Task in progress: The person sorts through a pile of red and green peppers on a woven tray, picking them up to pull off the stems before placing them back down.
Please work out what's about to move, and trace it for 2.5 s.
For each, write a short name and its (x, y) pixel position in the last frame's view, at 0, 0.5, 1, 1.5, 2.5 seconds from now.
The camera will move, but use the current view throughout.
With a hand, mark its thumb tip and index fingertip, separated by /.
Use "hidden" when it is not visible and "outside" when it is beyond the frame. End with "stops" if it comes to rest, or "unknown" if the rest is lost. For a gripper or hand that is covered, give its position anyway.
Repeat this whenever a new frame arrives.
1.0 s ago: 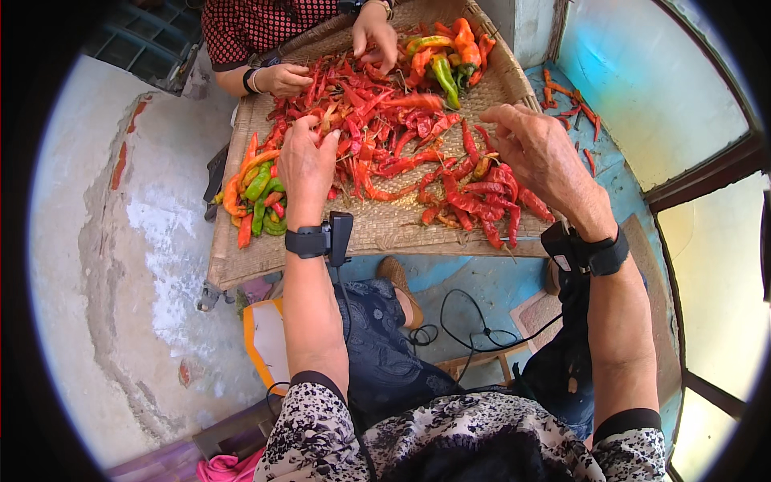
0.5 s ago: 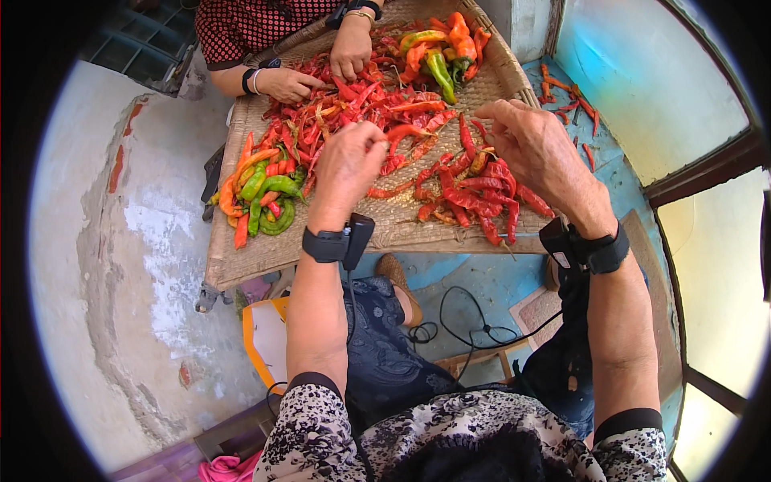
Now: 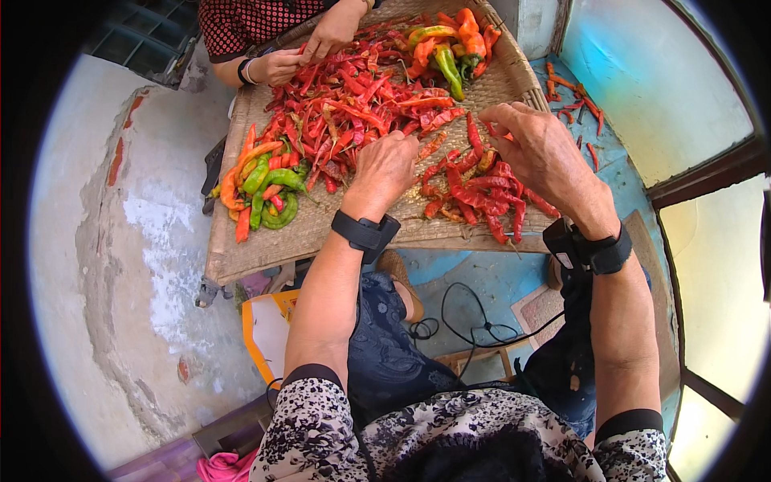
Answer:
wrinkled red pepper: (473, 134) (473, 134) (473, 134) (460, 137) (360, 83)
left hand: (409, 152)/(404, 152) (387, 140)/(380, 138) (395, 150)/(390, 151) (445, 142)/(438, 121) (376, 100)/(374, 91)

